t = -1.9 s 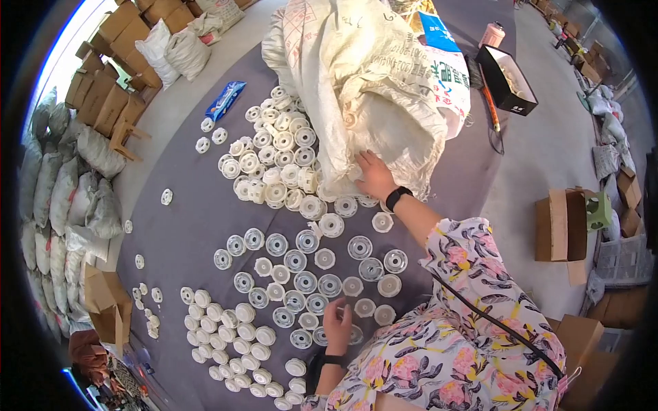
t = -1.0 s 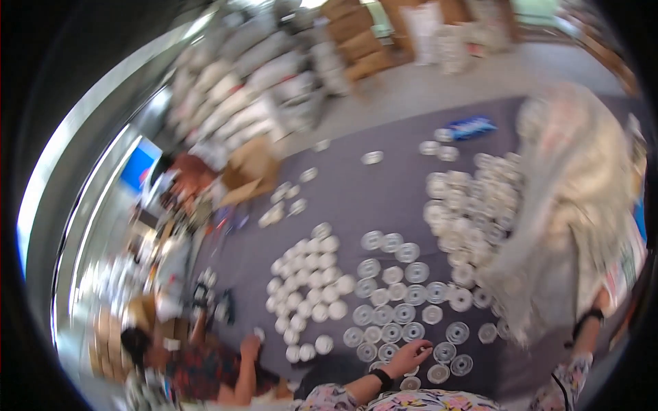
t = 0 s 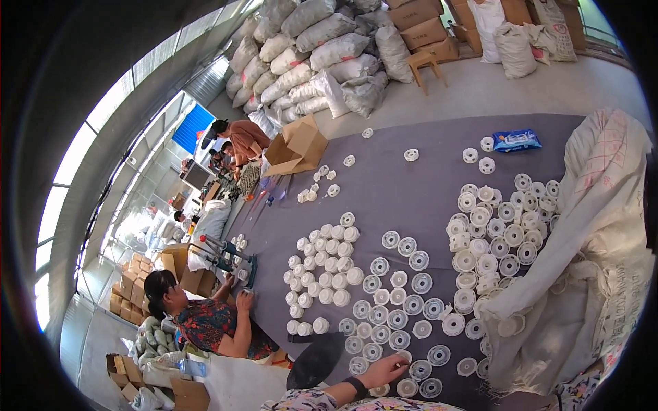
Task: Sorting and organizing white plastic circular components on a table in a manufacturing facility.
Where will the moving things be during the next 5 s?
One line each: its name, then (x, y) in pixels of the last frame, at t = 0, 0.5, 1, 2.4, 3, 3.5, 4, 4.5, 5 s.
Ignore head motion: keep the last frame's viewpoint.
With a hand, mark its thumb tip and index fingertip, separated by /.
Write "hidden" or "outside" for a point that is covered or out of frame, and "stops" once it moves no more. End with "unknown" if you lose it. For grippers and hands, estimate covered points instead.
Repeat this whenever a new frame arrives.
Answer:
small bunch of metal springs: hidden hidden hidden (398, 393) (387, 356) (409, 366) (434, 375) (445, 371) (447, 364)
white plastic disc: hidden hidden hidden (457, 322) (456, 320) (407, 348) (430, 342) stops
left hand: (405, 369)/(407, 363) (405, 375)/(406, 368) (406, 377)/(410, 371) (385, 393)/(397, 385) (386, 359)/(393, 353) (401, 347)/(410, 335) (431, 355)/(441, 331) (433, 346)/(445, 326) (433, 349)/(444, 329)
right hand: (556, 245)/(562, 239) (545, 240)/(548, 235) (576, 357)/(579, 352) (414, 393)/(412, 387) (450, 331)/(470, 317) (417, 347)/(415, 344) (447, 363)/(437, 359) (458, 364)/(450, 358) (460, 358)/(453, 352)

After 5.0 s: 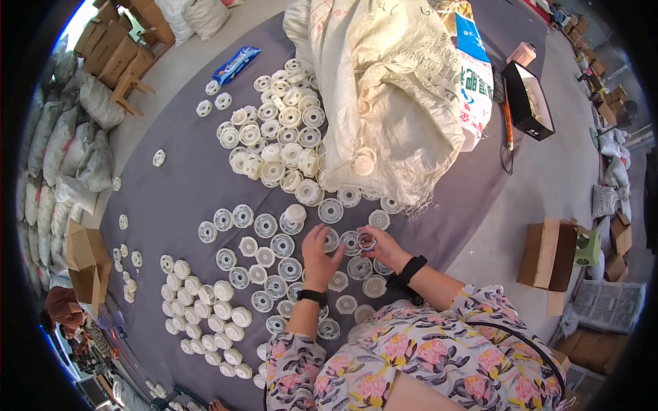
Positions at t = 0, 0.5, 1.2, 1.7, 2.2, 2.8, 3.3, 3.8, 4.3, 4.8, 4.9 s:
small bunch of metal springs: (366, 240) (375, 224) hidden hidden hidden hidden hidden hidden hidden hidden hidden
white plastic cap: hidden hidden hidden hidden hidden (362, 303) (356, 308) (351, 293) (362, 276) (370, 265) (371, 264)
left hand: (342, 247)/(327, 227) (335, 224)/(330, 214) (330, 250)/(314, 227) (372, 283)/(370, 262) (380, 300)/(379, 276) (371, 310)/(358, 291) (368, 314)/(352, 298) (364, 295)/(341, 286) (380, 272)/(353, 270) (386, 263)/(360, 259) (386, 263)/(362, 258)
right hand: (367, 226)/(357, 231) (379, 215)/(369, 221) (415, 222)/(408, 244) (414, 219)/(407, 241) (414, 218)/(407, 241) (413, 254)/(411, 262) (425, 217)/(424, 210) (432, 117)/(432, 111) (213, 116)/(207, 115) (312, 81)/(305, 79) (343, 83)/(337, 81)

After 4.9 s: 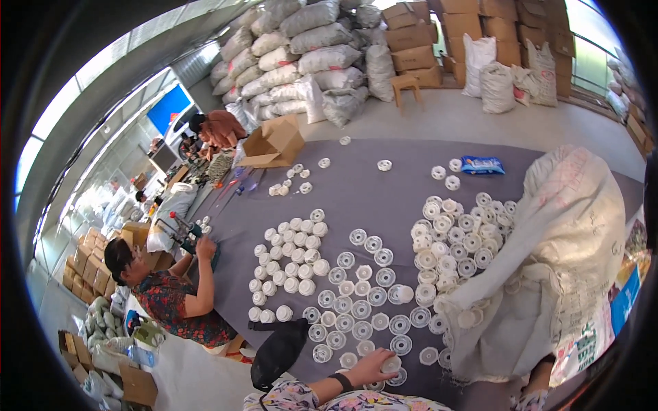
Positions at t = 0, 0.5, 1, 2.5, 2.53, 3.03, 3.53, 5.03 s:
bunch of metal springs: hidden hidden (491, 407) (369, 403) (374, 408) (377, 402) (379, 390) (417, 400)
white plastic cap: (391, 364) (364, 374) (310, 354) (350, 379) (351, 374) (359, 374) (367, 374) (311, 312)
left hand: (396, 375)/(393, 356) (373, 383)/(375, 362) (326, 354)/(332, 362) (366, 369)/(360, 381) (366, 368)/(361, 377) (368, 384)/(379, 372) (369, 379)/(377, 366) (314, 315)/(316, 303)
right hand: (525, 254)/(524, 248) (562, 345)/(563, 338) (501, 409)/(498, 403) (364, 403)/(376, 394) (370, 409)/(380, 400) (376, 403)/(385, 398) (380, 385)/(382, 382) (426, 398)/(420, 394)

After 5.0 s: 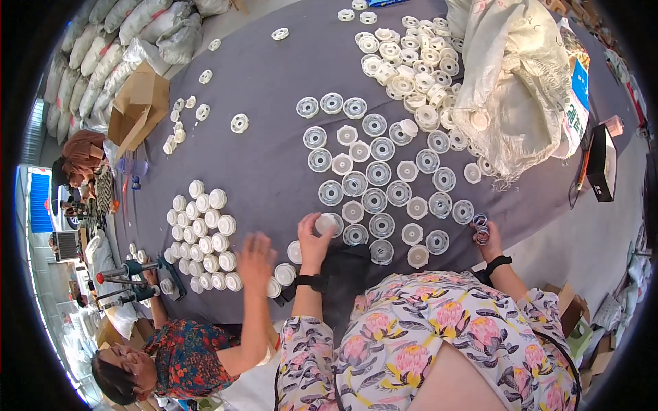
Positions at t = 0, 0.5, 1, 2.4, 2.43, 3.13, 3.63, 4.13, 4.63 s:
white plastic cap: (326, 225) (315, 220) (308, 221) (274, 224) stops
white plastic cap: (353, 212) (353, 212) (353, 212) (317, 193) (315, 193) stops
white plastic cap: (342, 163) (342, 163) (342, 163) (342, 163) (342, 163) (342, 163) (323, 159) (304, 155) (312, 164)
left hand: (327, 227)/(316, 214) (324, 226)/(307, 212) (315, 227)/(298, 214) (321, 210)/(312, 198) (315, 209)/(305, 199) (344, 182)/(334, 171) (346, 180)/(337, 166) (315, 156)/(298, 153) (321, 192)/(311, 168)

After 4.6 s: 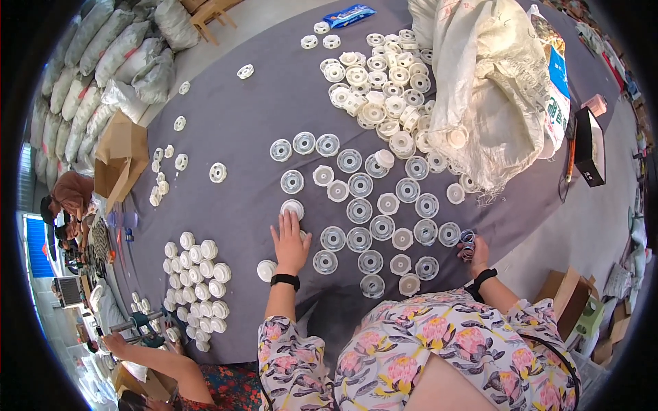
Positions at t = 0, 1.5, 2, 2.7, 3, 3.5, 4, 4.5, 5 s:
bunch of metal springs: (467, 244) (466, 246) (465, 247) (466, 249) (466, 250) (467, 250) (465, 247) (472, 240) (459, 225)
white plastic cap: (292, 210) (251, 222) stops
white plastic cap: (337, 191) (292, 196) (285, 194) (276, 191) stops
white plastic cap: (323, 176) (323, 176) (323, 176) (266, 154) (276, 155) (279, 155) stops
left hand: (306, 233)/(292, 212) (298, 201)/(284, 189) (296, 189)/(285, 173) (269, 152)/(266, 152) (270, 150)/(265, 152) (277, 168)/(271, 149) (327, 163)/(327, 134) (346, 170)/(348, 144) (395, 233)/(389, 200)
right hand: (476, 234)/(466, 237) (475, 238)/(467, 238) (476, 237)/(467, 240) (475, 242)/(467, 243) (474, 243)/(467, 242) (475, 243)/(468, 244) (474, 240)/(467, 241) (480, 231)/(471, 235) (469, 216)/(459, 219)

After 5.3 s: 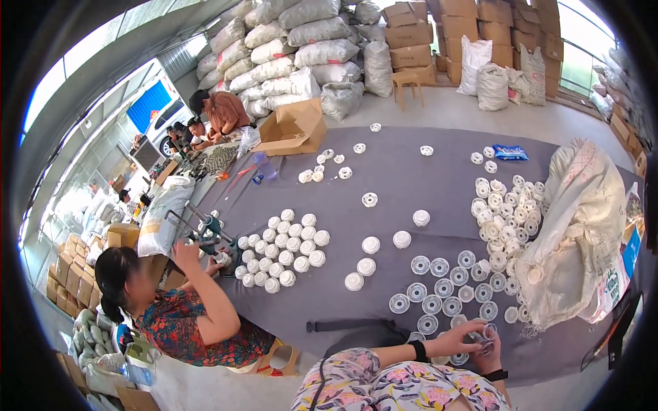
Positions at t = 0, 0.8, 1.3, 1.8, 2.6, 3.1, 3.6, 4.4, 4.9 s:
bunch of metal springs: (485, 337) (463, 352) (508, 361) stops
white plastic cap: (466, 294) (466, 294) hidden hidden hidden hidden (465, 287) (420, 264) (421, 266)
left hand: (477, 347)/(486, 326) (452, 346)/(455, 331) (470, 308)/(475, 299) (475, 296)/(478, 288) (471, 313)/(482, 293) (459, 306)/(467, 284) (460, 292)/(461, 276) (414, 274)/(412, 260) (415, 274)/(413, 259)
right hand: (491, 332)/(481, 331) (474, 340)/(463, 341) (520, 355)/(512, 354) (518, 350)/(511, 350) (513, 352)/(507, 351) stops

